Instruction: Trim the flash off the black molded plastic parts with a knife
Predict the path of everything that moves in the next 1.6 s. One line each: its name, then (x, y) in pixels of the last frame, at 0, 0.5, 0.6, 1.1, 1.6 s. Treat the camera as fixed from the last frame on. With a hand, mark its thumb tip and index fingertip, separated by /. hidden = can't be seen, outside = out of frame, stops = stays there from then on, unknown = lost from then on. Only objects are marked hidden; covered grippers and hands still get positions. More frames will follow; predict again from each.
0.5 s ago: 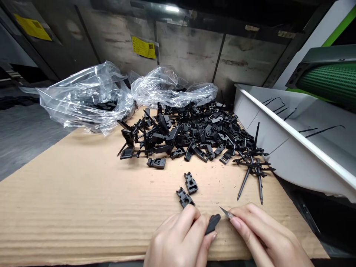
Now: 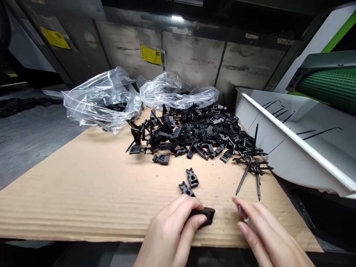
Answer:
craft knife with pale handle: (243, 214) (217, 216) (214, 216) (217, 218) (276, 243)
left hand: (198, 213)/(205, 215) (197, 208)/(203, 222) (197, 208)/(203, 222) (196, 211)/(202, 227) (196, 209)/(203, 225)
right hand: (241, 229)/(230, 202) (240, 230)/(219, 215) (240, 228)/(220, 216) (243, 227)/(220, 217) (232, 243)/(217, 218)

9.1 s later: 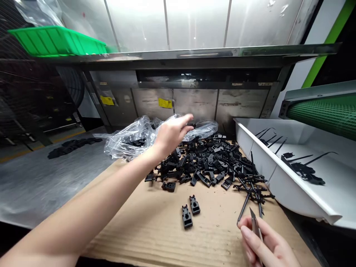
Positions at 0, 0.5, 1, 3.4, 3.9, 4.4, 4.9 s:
craft knife with pale handle: hidden hidden outside outside outside outside (240, 247)

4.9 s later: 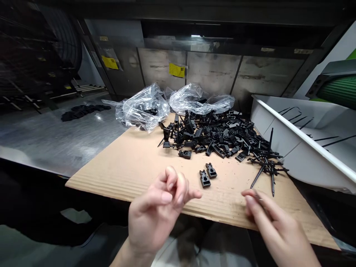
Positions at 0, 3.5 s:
craft knife with pale handle: (253, 202) (240, 201)
black molded buckle part: (204, 179) (227, 202)
left hand: (175, 196)/(165, 194) (227, 202)/(237, 199)
right hand: (247, 199)/(242, 196) (247, 203)/(241, 212)

